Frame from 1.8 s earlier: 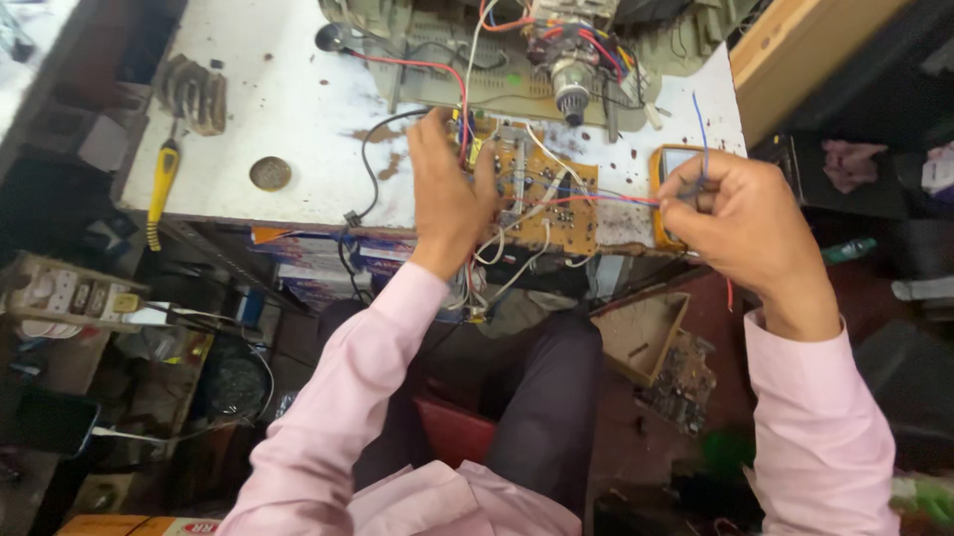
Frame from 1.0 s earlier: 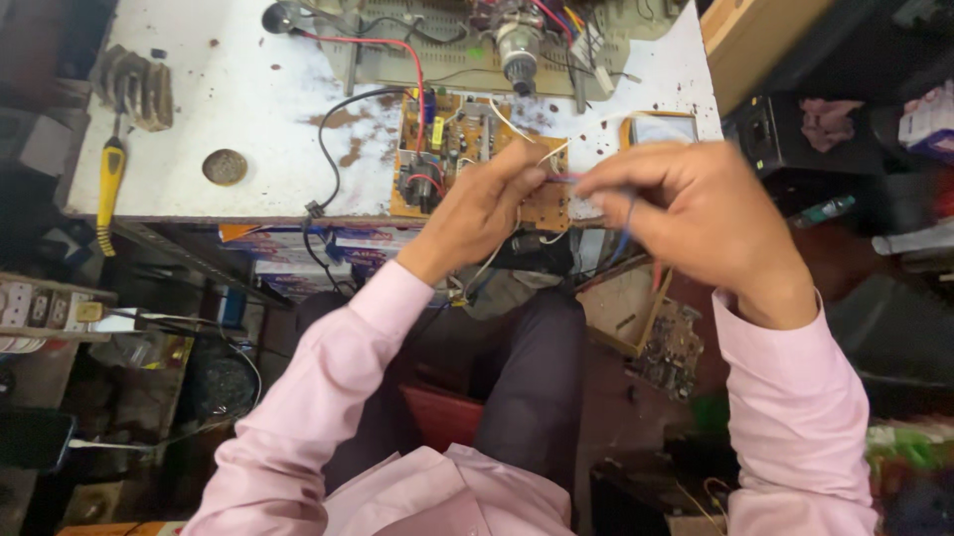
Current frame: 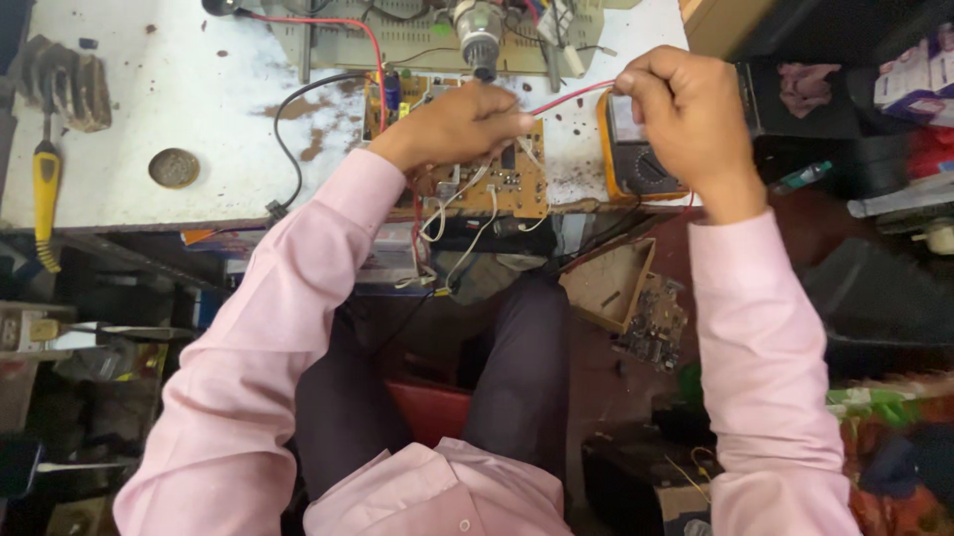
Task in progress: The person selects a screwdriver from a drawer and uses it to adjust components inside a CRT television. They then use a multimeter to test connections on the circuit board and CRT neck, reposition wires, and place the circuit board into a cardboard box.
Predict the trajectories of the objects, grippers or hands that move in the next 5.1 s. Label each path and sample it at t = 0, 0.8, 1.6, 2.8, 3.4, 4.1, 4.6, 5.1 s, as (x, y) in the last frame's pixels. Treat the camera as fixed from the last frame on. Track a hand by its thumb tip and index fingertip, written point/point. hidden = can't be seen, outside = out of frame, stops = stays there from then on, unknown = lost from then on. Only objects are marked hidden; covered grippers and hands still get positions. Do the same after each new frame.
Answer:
bundle of thin red, blue and white wires: (566, 98) (486, 130) (459, 123) (453, 119) (454, 121) (470, 143) (454, 117) (441, 119)
left hand: (529, 123)/(506, 142) (482, 120)/(495, 141) (440, 118)/(443, 97) (449, 120)/(445, 112) (444, 102)/(449, 119) (440, 143)/(450, 116) (436, 132)/(434, 126) (422, 116)/(421, 112)
right hand: (627, 83)/(622, 94) (503, 129)/(502, 123) (469, 102)/(468, 95) (461, 116)/(457, 114) (459, 127)/(456, 126) (479, 105)/(480, 128) (478, 108)/(479, 112) (458, 98)/(453, 95)

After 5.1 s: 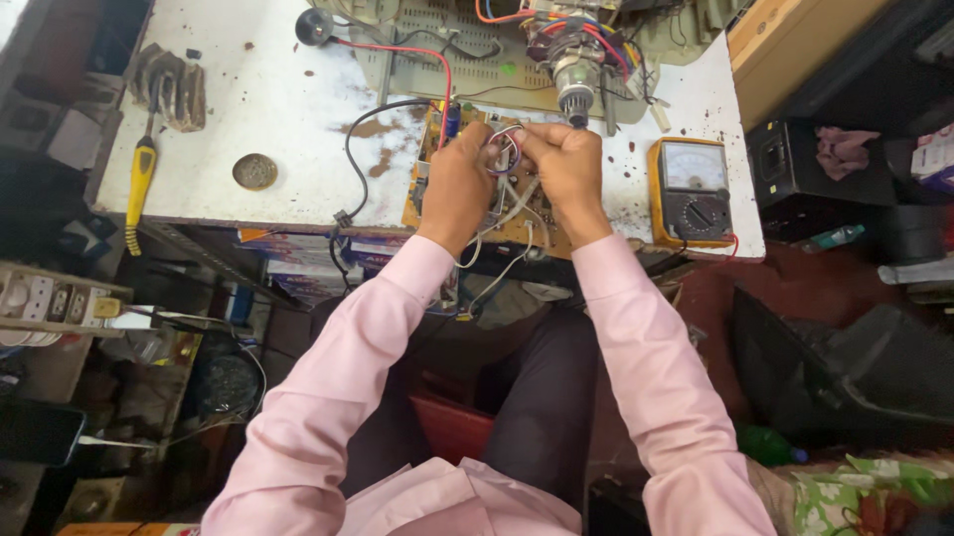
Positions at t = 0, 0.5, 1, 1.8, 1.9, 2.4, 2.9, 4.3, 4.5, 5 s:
bundle of thin red, blue and white wires: (502, 150) (511, 154) (512, 154) (515, 158) (513, 155) (511, 175) (495, 184) hidden hidden hidden
thick red cable with black suction cap: (407, 49) (407, 49) (407, 49) (407, 49) (407, 49) (407, 30) hidden (420, 156) (421, 180) (420, 177)
left hand: (487, 146)/(487, 143) (490, 155)/(491, 151) (494, 168)/(495, 148) (496, 153)/(490, 142) (495, 152)/(492, 141) (448, 72)/(455, 79) unknown
right hand: (520, 133)/(515, 130) (520, 146)/(516, 137) (527, 137)/(518, 135) (548, 161)/(544, 153) (547, 161)/(540, 151) (542, 158)/(543, 157) (507, 183)/(508, 174) (460, 133)/(454, 118) (427, 152)/(415, 146) (425, 140)/(408, 133)

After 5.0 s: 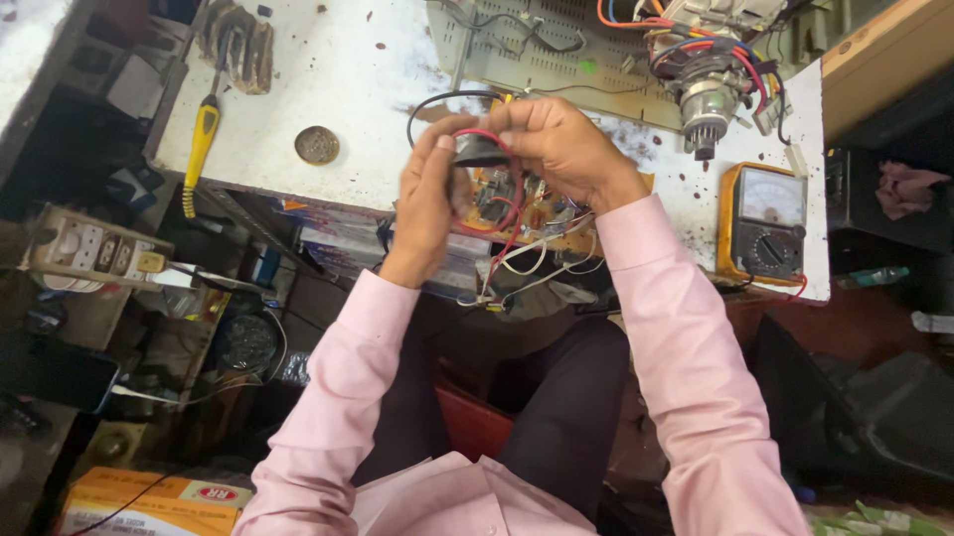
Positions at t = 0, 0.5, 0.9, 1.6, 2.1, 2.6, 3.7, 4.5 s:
thick red cable with black suction cap: (484, 173) (517, 163) (555, 215) (526, 178) (532, 154) (541, 139) (568, 190) (568, 190)
white ribbon cable with AV sockets: (540, 281) (540, 281) (540, 281) (540, 281) (540, 281) (540, 281) (540, 281) (594, 303)
black AV lead with yellow plug: (493, 307) (493, 307) (493, 307) (493, 307) (493, 307) (493, 307) (493, 307) (489, 360)
left hand: (449, 142)/(473, 126) (488, 154)/(506, 110) (543, 213)/(541, 174) (527, 149)/(508, 154) (518, 141)/(542, 127) (508, 141)/(554, 108) (450, 264)/(455, 239) (495, 361)/(498, 332)
right hand: (501, 137)/(484, 127) (514, 155)/(518, 135) (566, 242)/(566, 206) (528, 229)/(550, 209) (528, 174)/(544, 169) (547, 144)/(580, 127) (575, 306)/(581, 297) (563, 317)/(551, 311)

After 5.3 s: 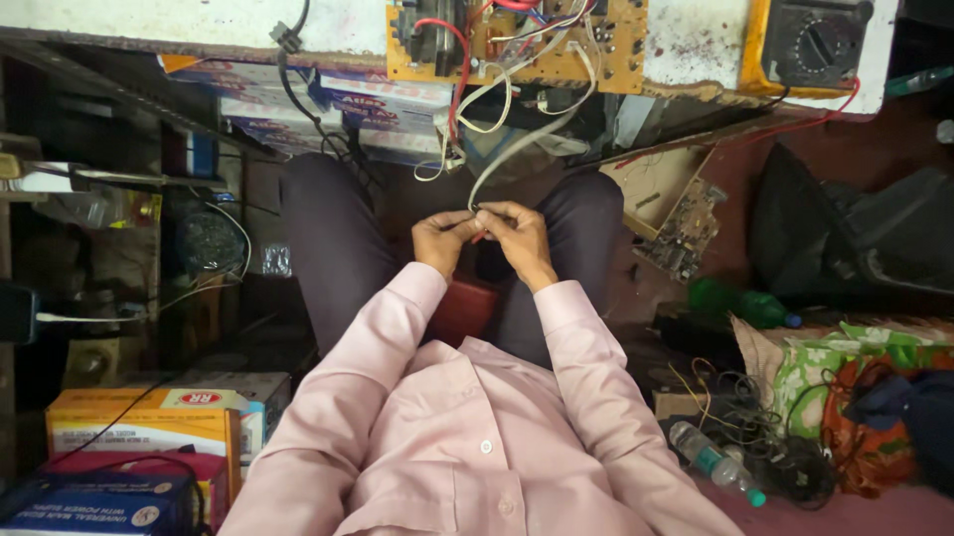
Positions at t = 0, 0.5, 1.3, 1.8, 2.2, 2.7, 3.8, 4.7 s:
white ribbon cable with AV sockets: (522, 143) (529, 147) (538, 152) (582, 179) (611, 144) outside outside outside
black AV lead with yellow plug: (468, 226) (467, 231) (461, 225) (429, 201) hidden hidden hidden hidden
small green socket board with red and white leads: (450, 155) (450, 155) (450, 155) (450, 155) (451, 168) (475, 199) outside hidden
left hand: (480, 222)/(476, 217) (475, 221)/(481, 209) (479, 229)/(488, 207) (436, 206)/(439, 189) (484, 180)/(445, 171) (456, 185)/(452, 177) outside outside
right hand: (481, 218)/(479, 208) (484, 216)/(481, 203) (486, 207)/(484, 195) (625, 249)/(616, 237) (911, 29)/(880, 11) outside outside (606, 211)/(618, 199)

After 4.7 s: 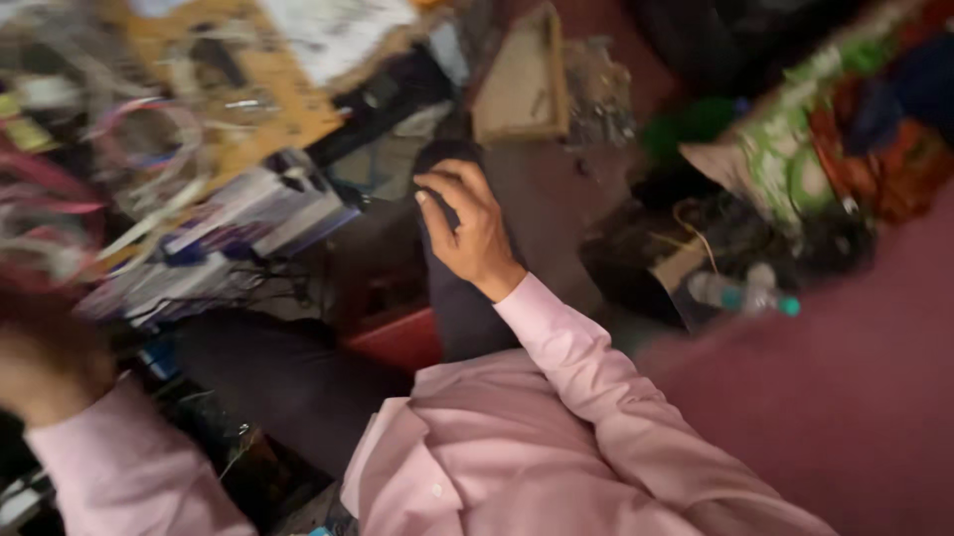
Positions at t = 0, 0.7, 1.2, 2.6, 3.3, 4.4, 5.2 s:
orange circuit board: (171, 112) (171, 112) (171, 112) (171, 112) (151, 101) (146, 133) (144, 154)
shallow cardboard box: (522, 77) (522, 77) (522, 77) (484, 238) (347, 340) (345, 360) (345, 360)
thick red cable with black suction cap: (37, 223) (37, 223) (37, 223) (37, 223) (37, 223) (115, 221) (119, 226)
white ribbon cable with AV sockets: (54, 50) (54, 50) (54, 50) (54, 50) hidden (90, 59) (73, 80)
small green socket board with red and white leads: hidden hidden (53, 83) (53, 83) (53, 83) (34, 98) (18, 121)
black power cord with white connector: outside outside outside outside outside outside (40, 97)
left hand: outside/(4, 237) (285, 383)/(201, 415) (310, 400)/(218, 445) (343, 333)/(353, 289) (318, 455)/(288, 404) (12, 421)/outside (29, 135)/(3, 124)
right hand: (426, 196)/(425, 179) (538, 139)/(549, 144) (539, 132)/(552, 143) (587, 144)/(585, 141) (142, 72)/(166, 26) (203, 127)/(197, 106) (180, 158)/(164, 137)

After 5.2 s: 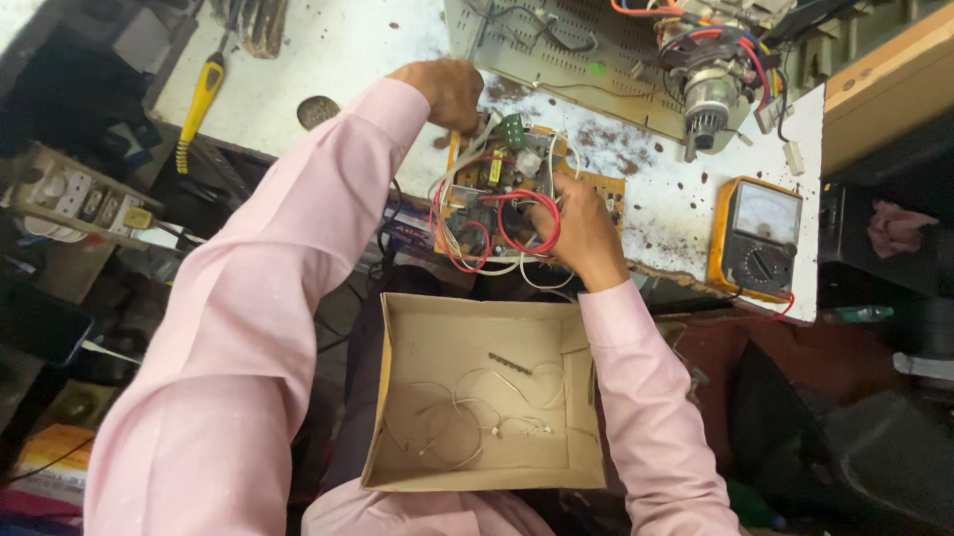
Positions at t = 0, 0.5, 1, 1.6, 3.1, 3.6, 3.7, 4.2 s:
orange circuit board: (529, 197) (528, 204) (525, 368) (482, 393) stops
thick red cable with black suction cap: (526, 222) (528, 222) (531, 455) (440, 455) (458, 443) stops
white ribbon cable with AV sockets: (560, 155) (553, 159) (555, 317) (490, 350) stops
small green socket board with red and white leads: (516, 140) (518, 141) (501, 321) (434, 347) stops
black power cord with white connector: (480, 119) hidden hidden (384, 364) (303, 380) (240, 296) (242, 288) (380, 228)
left hand: (472, 131)/(463, 115) (477, 123)/(465, 87) (327, 223)/(317, 219) (390, 384)/(385, 347) (334, 398)/(333, 378) (238, 289)/(258, 268) (238, 282)/(258, 256) (385, 246)/(378, 242)
right hand: (534, 212)/(535, 197) (538, 210)/(535, 195) (543, 398)/(529, 347) (478, 414)/(483, 375) (501, 496)/(529, 410) (527, 483)/(522, 424) (524, 485)/(521, 426) (526, 401)/(537, 352)

